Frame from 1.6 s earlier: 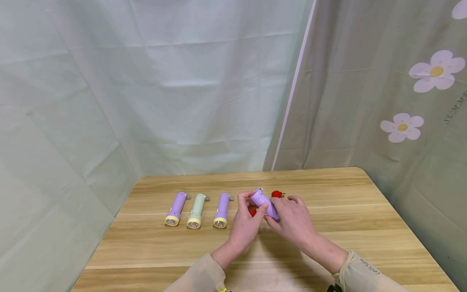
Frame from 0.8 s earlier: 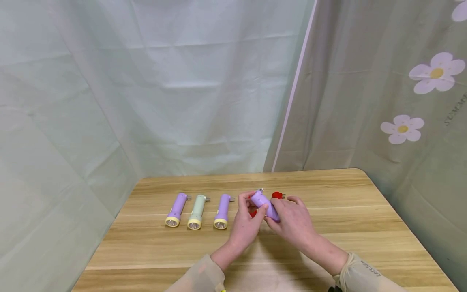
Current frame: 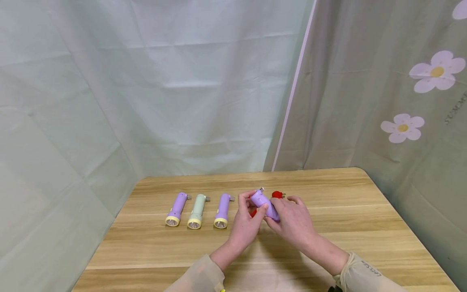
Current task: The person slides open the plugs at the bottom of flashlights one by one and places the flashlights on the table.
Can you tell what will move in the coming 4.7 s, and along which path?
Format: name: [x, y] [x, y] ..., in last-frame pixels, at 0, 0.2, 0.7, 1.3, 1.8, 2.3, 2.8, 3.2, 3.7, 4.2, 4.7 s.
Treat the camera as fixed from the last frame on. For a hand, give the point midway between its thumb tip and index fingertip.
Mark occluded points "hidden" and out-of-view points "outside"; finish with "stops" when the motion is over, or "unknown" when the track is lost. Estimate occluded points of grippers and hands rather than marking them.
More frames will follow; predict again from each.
purple flashlight: [266, 205] [266, 206] [266, 207] [266, 206] [266, 207] [266, 206] [267, 207] [268, 206] [275, 202] [285, 197] [297, 192]
left hand: [254, 199] [254, 199] [255, 199] [255, 199] [254, 199] [254, 199] [254, 199] [256, 199] [255, 192] [255, 198] [259, 213]
right hand: [261, 213] [261, 213] [261, 213] [261, 214] [260, 214] [260, 214] [261, 213] [262, 213] [269, 208] [279, 203] [289, 199]

